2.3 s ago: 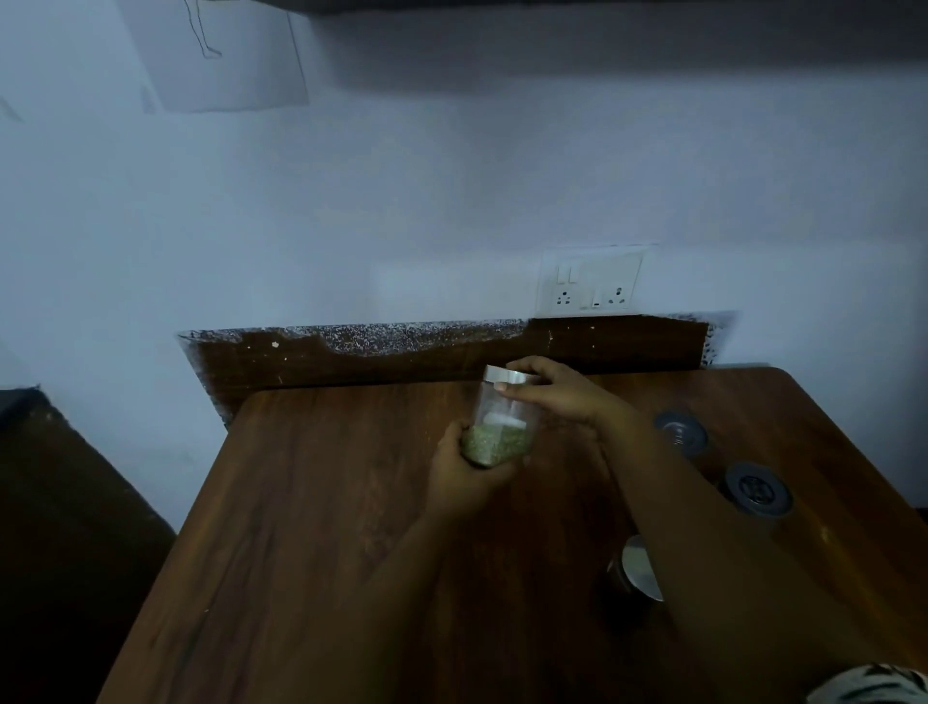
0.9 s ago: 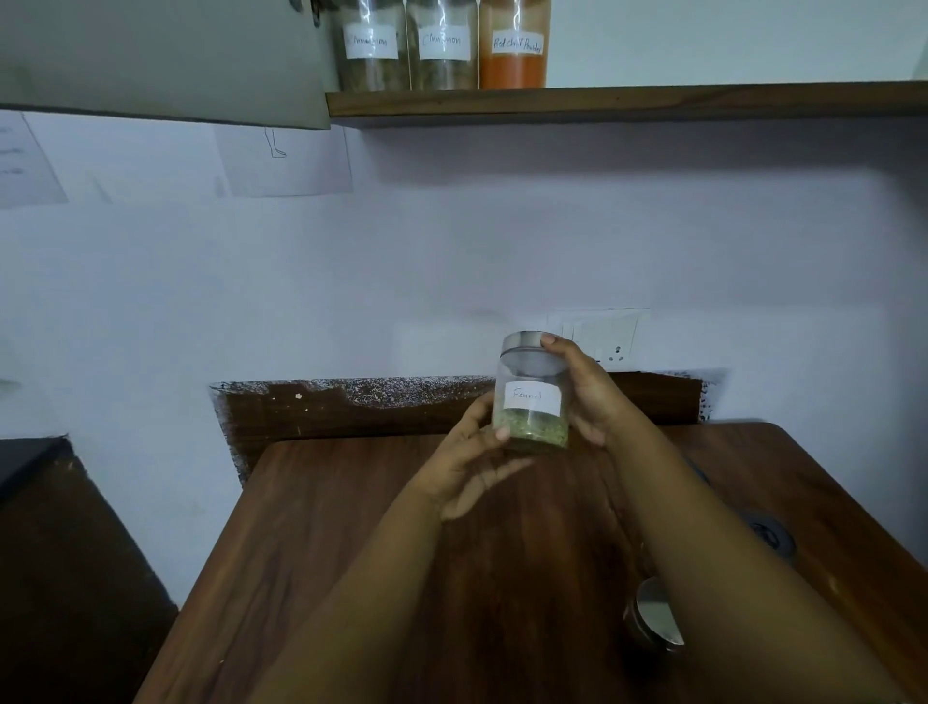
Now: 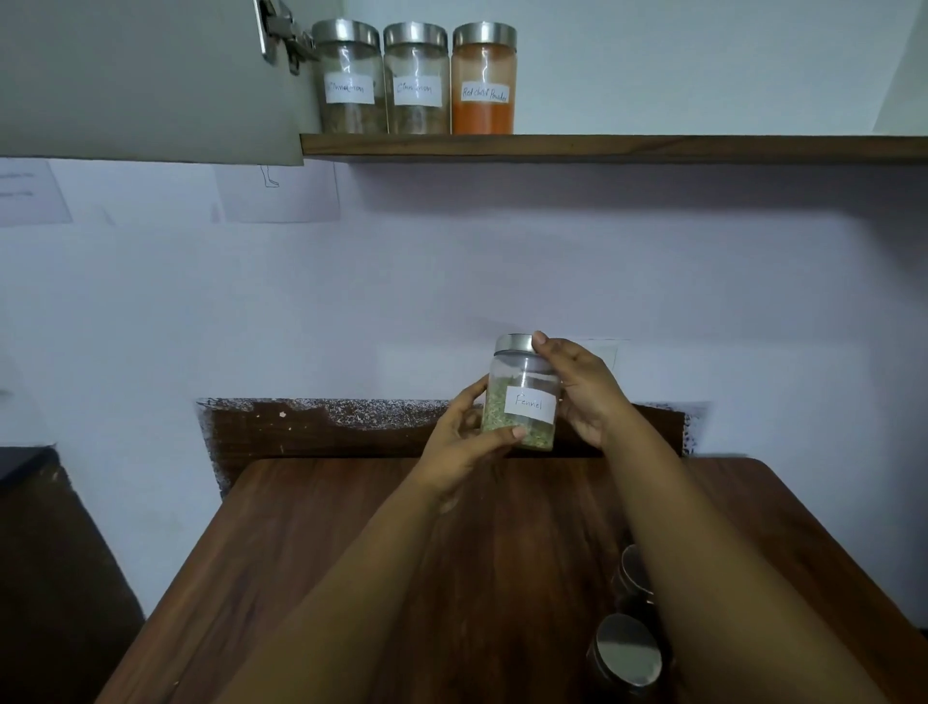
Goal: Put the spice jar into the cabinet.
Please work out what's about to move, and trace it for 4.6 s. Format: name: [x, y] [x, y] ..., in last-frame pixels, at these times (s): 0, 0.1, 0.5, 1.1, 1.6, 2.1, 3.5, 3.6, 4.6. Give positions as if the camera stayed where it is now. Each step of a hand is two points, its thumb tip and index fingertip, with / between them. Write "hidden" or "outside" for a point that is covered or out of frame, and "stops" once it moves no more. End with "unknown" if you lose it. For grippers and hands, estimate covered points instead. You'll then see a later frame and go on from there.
steel-lidded fennel jar: [522, 393] [533, 391] [595, 373] [663, 214] [648, 25] [567, 90] [546, 96] stops
left hand: [525, 436]/[498, 383] [540, 426]/[505, 380] [615, 385]/[580, 369] [698, 264]/[642, 206] [661, 83]/[612, 19] [507, 123]/[493, 146] stops
right hand: [529, 336]/[525, 351] [543, 335]/[541, 351] [620, 316]/[602, 323] [724, 138]/[692, 152] outside [580, 38]/[583, 29] [565, 45]/[581, 26] [565, 45]/[582, 26] [599, 61]/[630, 28]

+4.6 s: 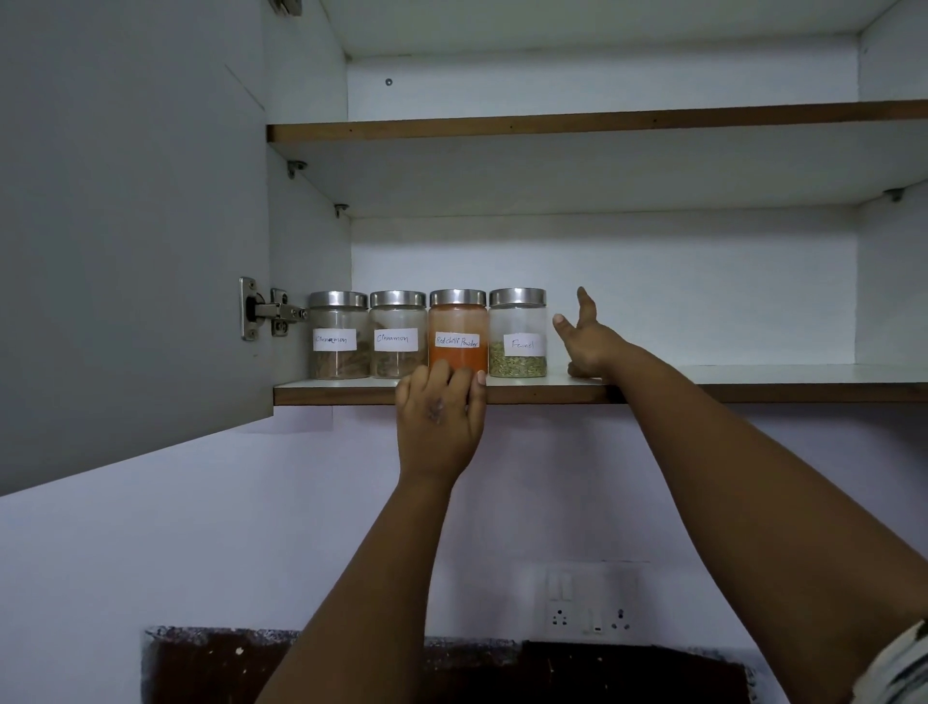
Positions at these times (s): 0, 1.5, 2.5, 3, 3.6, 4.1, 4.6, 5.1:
left hand: [470, 373]/[461, 387] outside outside outside outside outside outside outside
right hand: [558, 314]/[585, 285] outside outside outside outside outside outside outside/[586, 685]

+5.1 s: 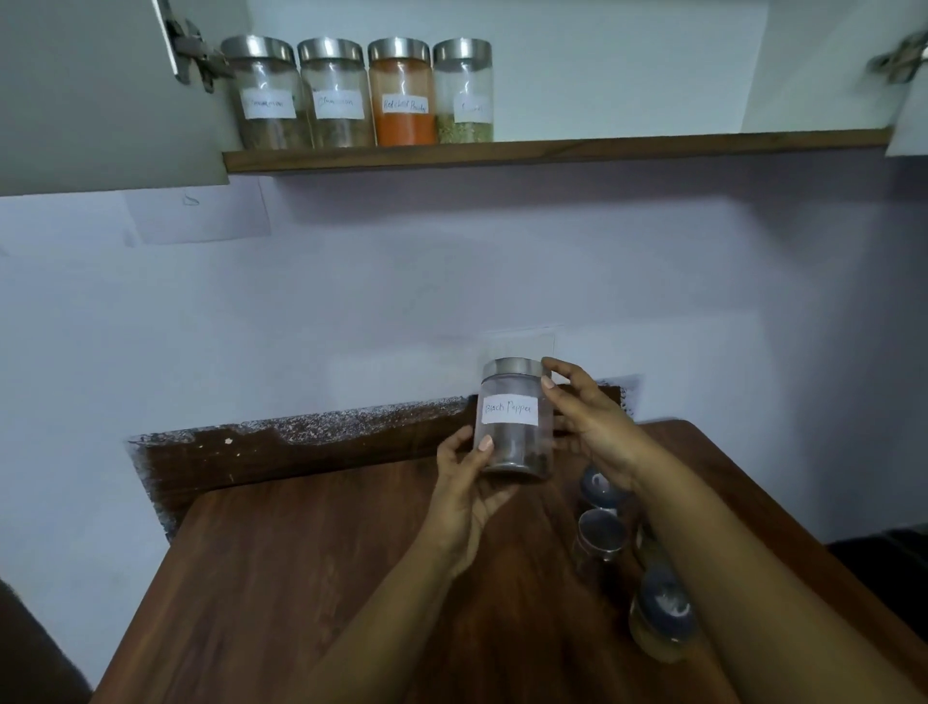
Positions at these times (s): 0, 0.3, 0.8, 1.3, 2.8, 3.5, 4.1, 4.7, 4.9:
steel-lidded black pepper jar: [513, 418] [582, 315] [616, 48] [536, 99] [521, 103] stops
steel-lidded cloves jar: [597, 544] [597, 544] [597, 544] [597, 544] [597, 544] [597, 544] [597, 544] [573, 557] [538, 536]
left hand: [497, 443]/[484, 427] [581, 359]/[552, 329] [622, 111]/[570, 61] [514, 132]/[490, 154] [514, 139]/[492, 154] [517, 147]/[495, 156] [518, 487]/[512, 478] [549, 579]/[509, 547] [551, 565]/[518, 527]
right hand: [539, 378]/[537, 358] [598, 271]/[593, 253] [648, 6]/outside [548, 68]/[544, 50] [536, 91]/[537, 47] [578, 104]/[593, 58] [596, 468]/[606, 446] [576, 565]/[572, 514] [553, 506]/[553, 493]

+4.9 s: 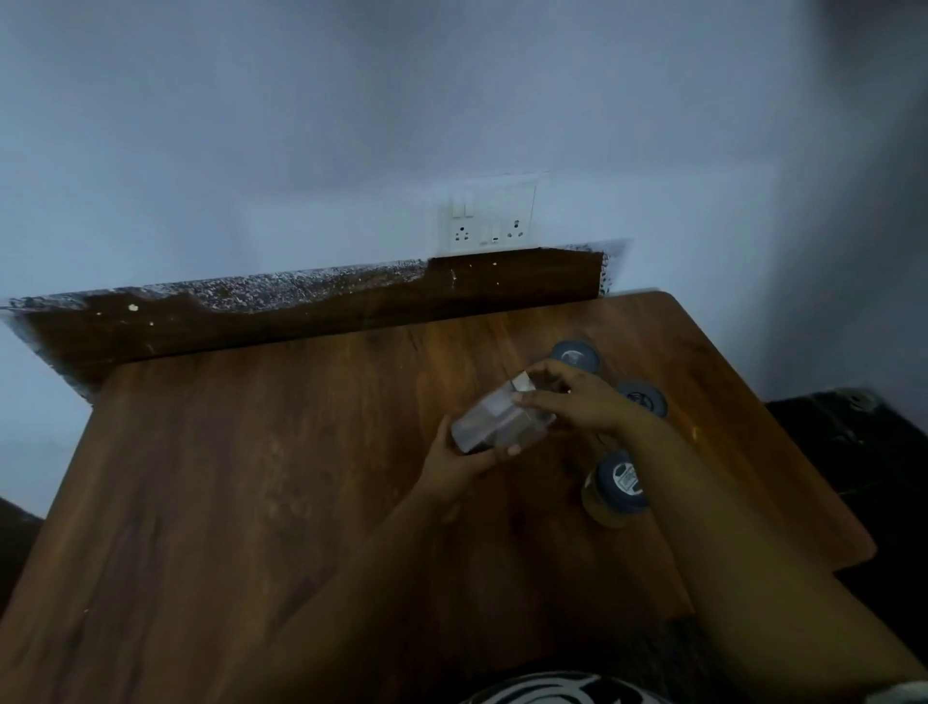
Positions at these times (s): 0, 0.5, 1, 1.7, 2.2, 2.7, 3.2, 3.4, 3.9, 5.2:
steel-lidded cloves jar: [500, 418] [492, 381] [487, 360] [473, 330] [507, 256] outside outside outside outside outside
left hand: [512, 456]/[479, 413] [479, 385]/[466, 359] [474, 360]/[475, 341] [488, 374]/[482, 320] [496, 282]/[475, 249] outside outside outside outside outside
right hand: [519, 395]/[521, 379] [501, 317]/[501, 331] [485, 277]/[481, 318] [511, 272]/[493, 282] [513, 300]/[545, 214] outside outside outside outside outside

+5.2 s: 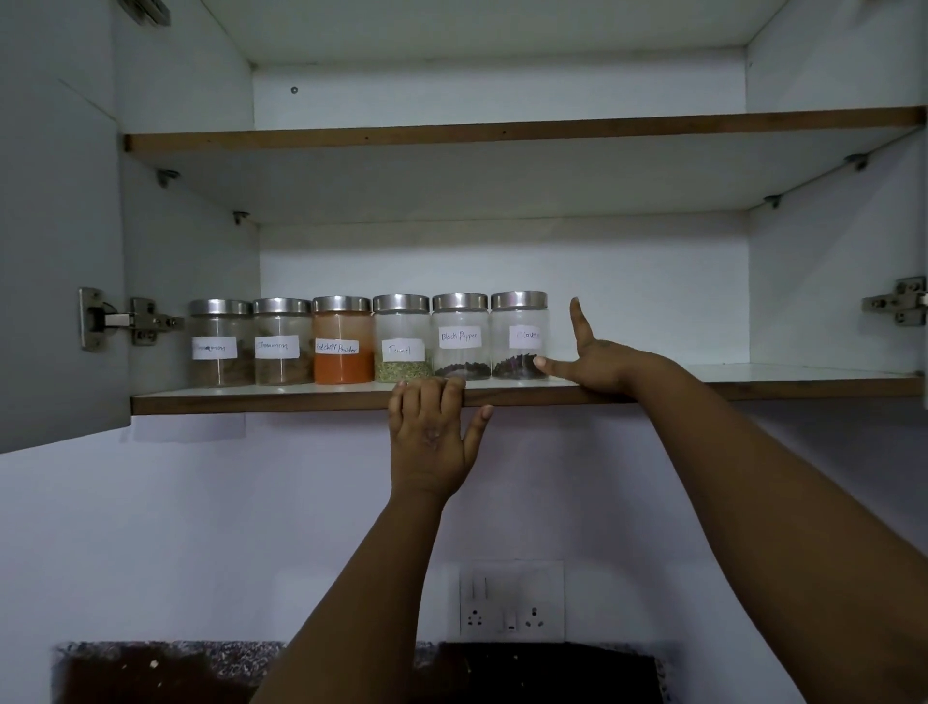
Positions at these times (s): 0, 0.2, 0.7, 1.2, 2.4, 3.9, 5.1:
gray-lidded garam masala jar: outside outside outside outside outside outside [625, 332]
left hand: [480, 404]/[453, 383] [480, 407]/[456, 389] [507, 619]/[473, 535] outside outside outside [538, 369]/[510, 377]
right hand: [534, 358]/[573, 297] [543, 367]/[577, 312] [544, 632]/[575, 560] outside outside [530, 702]/[549, 670] [606, 365]/[655, 281]

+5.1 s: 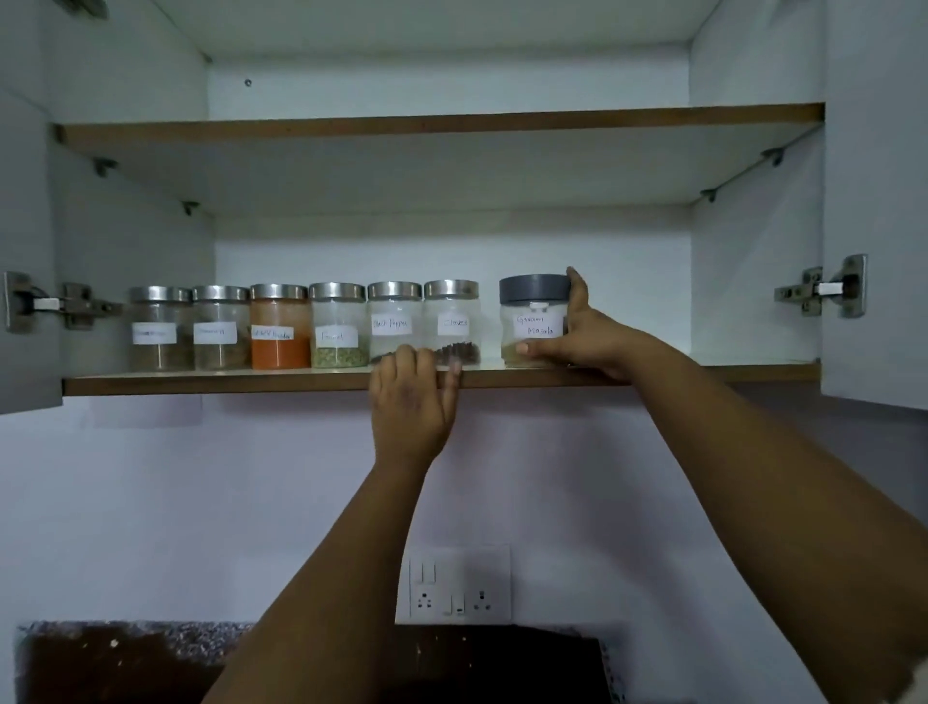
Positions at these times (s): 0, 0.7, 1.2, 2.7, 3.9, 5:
gray-lidded garam masala jar: [534, 321] [515, 326] [516, 325] [514, 335] stops
left hand: [450, 357]/[428, 365] [445, 369]/[425, 376] [445, 369]/[425, 376] [487, 626]/[493, 549] outside outside/[432, 682]
right hand: [516, 353]/[574, 273] [494, 352]/[535, 323] [507, 360]/[543, 328] [546, 613]/[577, 552] outside [492, 677]/outside

